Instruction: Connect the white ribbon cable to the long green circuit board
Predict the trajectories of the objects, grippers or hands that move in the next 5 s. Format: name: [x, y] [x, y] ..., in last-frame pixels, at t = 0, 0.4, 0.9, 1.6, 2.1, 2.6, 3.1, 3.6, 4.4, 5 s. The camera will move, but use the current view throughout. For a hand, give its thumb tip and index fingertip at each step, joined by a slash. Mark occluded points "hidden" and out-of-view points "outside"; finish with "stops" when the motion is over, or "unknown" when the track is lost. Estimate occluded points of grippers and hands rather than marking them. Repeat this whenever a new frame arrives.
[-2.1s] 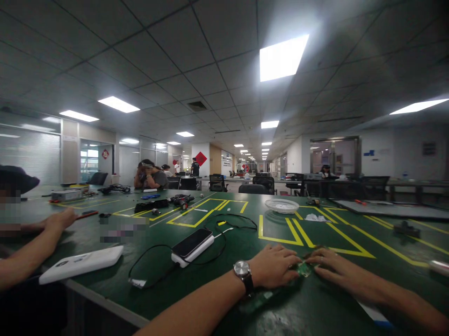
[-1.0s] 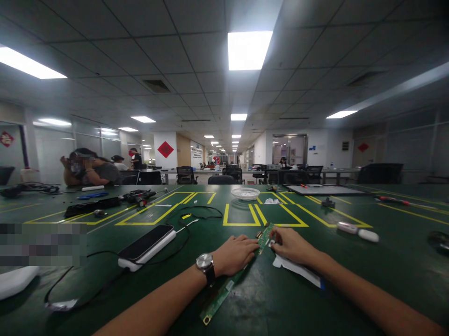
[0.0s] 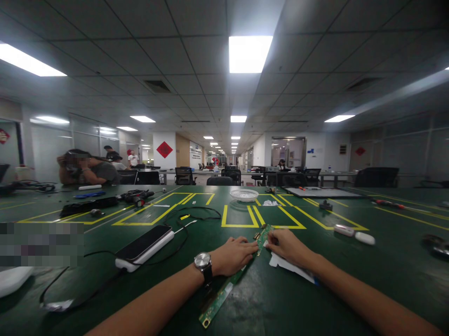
long green circuit board: [239, 274] [241, 274] [241, 275] [241, 274] [253, 241] [276, 228] [277, 228] [275, 229] [267, 230] [256, 263]
white ribbon cable with blue tip: [289, 267] [291, 266] [292, 268] [292, 267] [292, 259] [278, 246] [279, 245] [281, 251] [286, 258] [293, 274]
left hand: [254, 259]/[264, 254] [254, 259]/[264, 253] [254, 259]/[263, 253] [254, 260]/[263, 254] [246, 235]/[249, 228] [252, 254]/[253, 247] [240, 240]/[238, 230] [236, 238]/[233, 227] [245, 239]/[244, 228] [253, 258]/[257, 242]
right hand: [268, 246]/[272, 249] [269, 243]/[274, 250] [271, 247]/[272, 249] [267, 243]/[268, 245] [277, 237]/[273, 239] [285, 229]/[284, 231] [281, 233]/[283, 231] [280, 235]/[280, 230] [272, 235]/[270, 234] [261, 250]/[255, 248]

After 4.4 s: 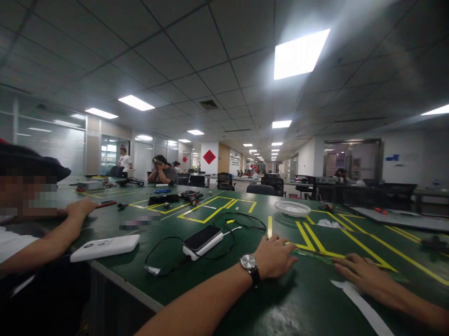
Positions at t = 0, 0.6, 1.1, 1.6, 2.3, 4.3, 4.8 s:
long green circuit board: [330, 258] [317, 296] [320, 297] [320, 314] [315, 315] hidden hidden
white ribbon cable with blue tip: [361, 304] [382, 332] [365, 311] [374, 322] [362, 310] hidden hidden
left hand: [300, 261]/[297, 247] [312, 287]/[317, 269] [312, 286]/[319, 280] [314, 288]/[320, 281] [322, 301]/[320, 282] [311, 285]/[308, 267] [313, 283]/[309, 269]
right hand: [336, 265]/[332, 263] [324, 281]/[314, 275] [341, 278]/[341, 278] [332, 279]/[332, 280] [330, 279]/[330, 282] unknown

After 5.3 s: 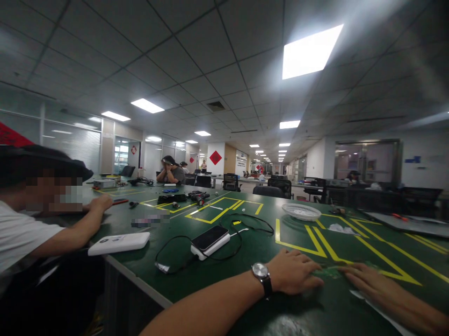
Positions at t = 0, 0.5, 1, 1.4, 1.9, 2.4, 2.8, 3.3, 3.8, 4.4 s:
long green circuit board: [326, 273] [340, 321] [344, 330] [344, 332] [344, 332] [344, 332] [343, 332] [344, 334] [343, 330] [325, 268]
white ribbon cable with blue tip: [372, 306] [391, 319] outside outside outside outside [380, 323] [379, 320] [381, 320] [395, 319]
left hand: [326, 286]/[322, 271] [327, 300]/[338, 291] [326, 299]/[344, 300] [326, 299]/[345, 300] [326, 300]/[345, 301] [326, 298]/[341, 298] [327, 298]/[341, 303] [340, 315]/[336, 304] [339, 315]/[337, 304] [321, 277]/[324, 273]
right hand: [344, 276]/[337, 272] [353, 274]/[349, 271] [360, 286]/[362, 288] [350, 290]/[349, 290] [353, 291]/[348, 292] [353, 291]/[348, 291] [348, 287]/[346, 288] [345, 286]/[349, 291] [346, 286]/[343, 286] [365, 277]/[353, 273]

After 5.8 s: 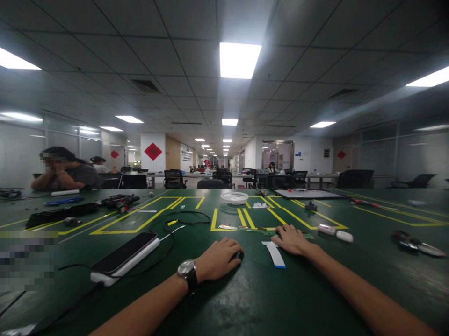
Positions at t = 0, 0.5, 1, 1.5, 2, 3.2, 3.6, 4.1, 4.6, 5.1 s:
long green circuit board: [265, 231] [265, 229] [235, 263] [252, 279] [253, 278] [251, 278] [247, 241] [261, 234] [259, 234] [245, 248]
white ribbon cable with blue tip: [275, 253] [285, 258] [293, 266] [286, 260] [285, 269] [280, 264] [285, 258] [277, 256] [281, 256] [291, 265]
left hand: [241, 262]/[245, 255] [240, 262]/[245, 255] [237, 250]/[242, 244] [244, 263]/[253, 257] [246, 264]/[256, 258] [249, 267]/[252, 255] [243, 252]/[247, 243] [242, 263]/[246, 252] [242, 262]/[246, 252] [242, 256]/[245, 247]
right hand: [272, 237]/[275, 232] [273, 229]/[272, 231] [257, 244]/[252, 245] [271, 240]/[272, 238] [262, 251]/[260, 250] [256, 245]/[249, 248] [268, 236]/[264, 236] [269, 238]/[273, 232] [268, 234]/[271, 232] [255, 245]/[249, 241]

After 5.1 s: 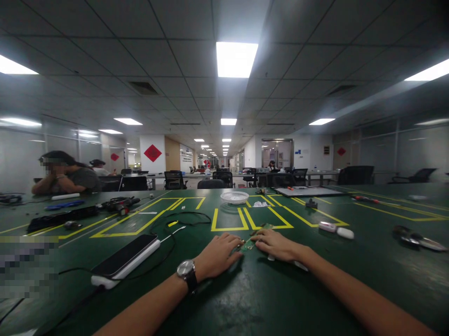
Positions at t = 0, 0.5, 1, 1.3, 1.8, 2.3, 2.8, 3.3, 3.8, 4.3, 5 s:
long green circuit board: [246, 247] [240, 279] [240, 278] [239, 278] [239, 278] [238, 276] [262, 230] stops
white ribbon cable with blue tip: [292, 263] [287, 259] [279, 269] [277, 270] [276, 267] [278, 264] [278, 248] [272, 244] stops
left hand: [243, 255]/[246, 247] [244, 261]/[251, 255] [244, 261]/[251, 254] [243, 262]/[251, 254] [242, 262]/[251, 255] [241, 252]/[248, 245] [242, 252]/[247, 247] [243, 260]/[245, 256] stops
right hand: [256, 244]/[250, 241] [267, 242]/[265, 237] [257, 249]/[255, 247] [255, 249]/[254, 247] [254, 250]/[255, 252] [255, 244]/[247, 246] [275, 230]/[276, 233] [274, 230]/[280, 228] [273, 233]/[278, 228] [271, 234]/[277, 228] [277, 231]/[277, 229]

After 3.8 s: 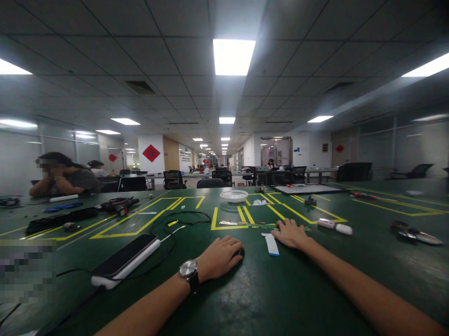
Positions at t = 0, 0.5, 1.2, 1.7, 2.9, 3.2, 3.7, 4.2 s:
long green circuit board: [263, 226] [263, 226] [263, 226] [263, 225] [233, 276] [233, 277] stops
white ribbon cable with blue tip: [271, 244] [271, 244] [271, 244] [270, 246] [283, 260] [278, 252] [278, 266] [275, 272]
right hand: [272, 230]/[277, 225] [270, 231]/[276, 225] [276, 228]/[276, 226] [274, 231]/[276, 225] [255, 241]/[249, 240] [271, 236]/[273, 232] [259, 247]/[257, 246] [256, 251]/[254, 248]

